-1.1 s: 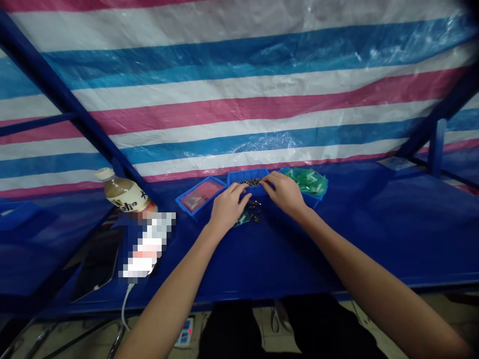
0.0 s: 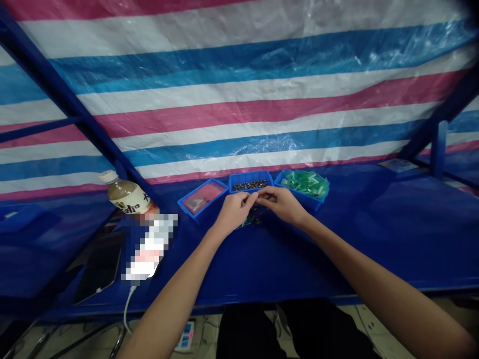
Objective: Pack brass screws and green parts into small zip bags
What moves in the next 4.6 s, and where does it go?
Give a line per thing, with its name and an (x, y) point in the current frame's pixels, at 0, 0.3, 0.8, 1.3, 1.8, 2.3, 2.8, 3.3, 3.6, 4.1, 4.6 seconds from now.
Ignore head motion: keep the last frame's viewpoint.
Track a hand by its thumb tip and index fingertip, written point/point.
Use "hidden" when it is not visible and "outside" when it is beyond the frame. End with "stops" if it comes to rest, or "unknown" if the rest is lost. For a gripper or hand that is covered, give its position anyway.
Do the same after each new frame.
left hand: (257, 195)/(254, 207) (256, 196)/(256, 198) (257, 199)/(258, 194) (259, 201)/(258, 195) (256, 198)/(256, 194) (258, 201)/(257, 194) (258, 201)/(256, 192) (257, 202)/(258, 198) (246, 192)/(246, 183) (241, 190)/(244, 187) (247, 202)/(258, 194)
right hand: (258, 201)/(254, 199) (260, 198)/(256, 192) (260, 196)/(259, 201) (261, 195)/(261, 205) (261, 196)/(260, 202) (261, 197)/(259, 202) (261, 196)/(260, 202) (262, 200)/(260, 204) (266, 184)/(264, 187) (261, 207)/(256, 208) (260, 201)/(251, 193)

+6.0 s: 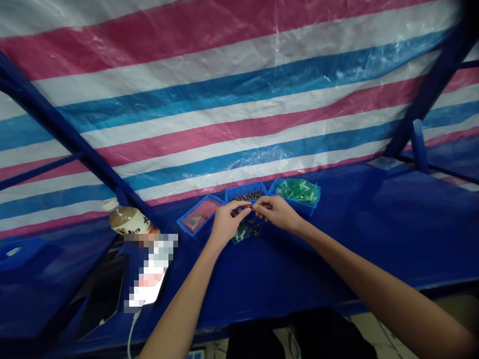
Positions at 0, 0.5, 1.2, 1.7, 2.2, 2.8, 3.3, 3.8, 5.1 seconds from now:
left hand: (250, 209)/(251, 205) (251, 212)/(252, 207) (252, 212)/(252, 207) (249, 221)/(256, 213) (234, 208)/(237, 191) (241, 208)/(245, 200) (250, 210)/(252, 215) (250, 210)/(247, 207) (252, 214)/(252, 207)
right hand: (253, 207)/(253, 213) (254, 211)/(253, 211) (255, 209)/(253, 214) (259, 219)/(258, 223) (256, 208)/(255, 207) (256, 218)/(254, 219) (253, 215)/(252, 213) (253, 208)/(250, 205) (254, 210)/(253, 210)

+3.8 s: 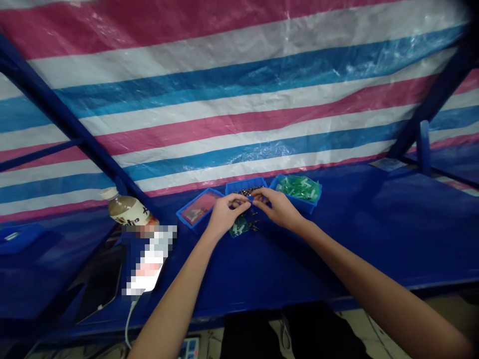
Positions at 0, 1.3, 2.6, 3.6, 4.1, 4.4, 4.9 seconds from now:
left hand: (250, 204)/(248, 201) (252, 208)/(252, 201) (243, 209)/(252, 203) (243, 203)/(244, 203) (255, 210)/(253, 210) (249, 205)/(249, 201) (249, 209)/(251, 200)
right hand: (254, 203)/(250, 200) (255, 205)/(253, 205) (257, 213)/(256, 217) (254, 209)/(257, 210) (255, 212)/(249, 206) (256, 201)/(250, 199) (255, 205)/(254, 208)

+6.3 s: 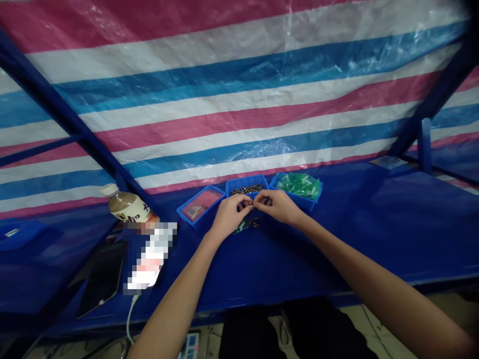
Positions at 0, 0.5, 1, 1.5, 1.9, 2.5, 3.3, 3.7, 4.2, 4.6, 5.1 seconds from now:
small clear zip bag with green parts: (242, 226) (242, 226) (239, 223) (239, 228) (237, 225) (246, 197) hidden hidden hidden hidden hidden
white earbuds case: hidden hidden hidden hidden hidden (159, 241) (159, 241) (173, 246) (191, 252) stops
left hand: (253, 207)/(254, 204) (239, 198)/(241, 190) (235, 195)/(235, 193) (237, 195)/(238, 193) (240, 195)/(241, 198) (248, 197)/(250, 205) (243, 195)/(245, 190) (194, 223)/(190, 219) (196, 255)/(189, 254) (156, 279)/(136, 272) (157, 278)/(143, 268)
right hand: (257, 205)/(254, 206) (256, 192)/(255, 193) (244, 231)/(240, 219) (242, 232)/(239, 229) (242, 227)/(240, 231) (249, 201)/(250, 201) (293, 177)/(288, 172) (284, 181)/(284, 170) (277, 183)/(277, 175) (277, 184)/(276, 175) (267, 190)/(265, 185)

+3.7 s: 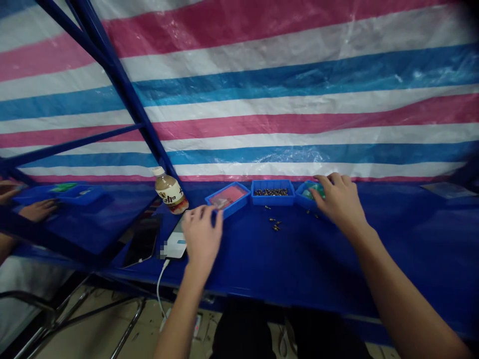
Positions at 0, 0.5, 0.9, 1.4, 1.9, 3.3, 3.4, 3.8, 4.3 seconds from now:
white earbuds case: (201, 227) (216, 236) stops
left hand: (223, 212)/(219, 208) (219, 240)/(214, 238) (186, 251)/(171, 241) (186, 251)/(176, 240) (189, 253)/(170, 240) (281, 205)/(275, 208) (288, 200)/(282, 206) (285, 206)/(284, 209) (274, 208)/(275, 197)
right hand: (314, 189)/(316, 178) (307, 190)/(308, 182) (307, 190)/(306, 181) (296, 195)/(294, 190) (276, 229)/(272, 221) (283, 203)/(282, 199) (286, 200)/(284, 194) (280, 208)/(279, 196) (281, 203)/(283, 209)

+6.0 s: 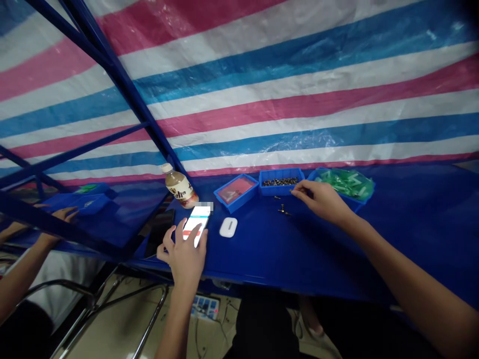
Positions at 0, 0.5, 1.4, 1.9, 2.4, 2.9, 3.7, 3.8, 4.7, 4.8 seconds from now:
blue bin of bagged green parts: (344, 186) (344, 186) (344, 186) (344, 186) (344, 186) (344, 186) (336, 183) (337, 183) (335, 175) (335, 174)
left hand: (203, 232)/(200, 227) (257, 216)/(260, 203) (292, 195)/(291, 190) (287, 192)/(286, 189) (291, 198)/(289, 194) (281, 189)/(278, 177) (282, 192)/(283, 181) stops
right hand: (293, 191)/(295, 196) (292, 195)/(293, 197) (294, 191)/(294, 198) (295, 188)/(294, 197) (293, 195)/(290, 196) (297, 181)/(294, 173) (326, 192)/(332, 166) (328, 198)/(331, 165) (332, 187)/(328, 160) (331, 188)/(329, 159)

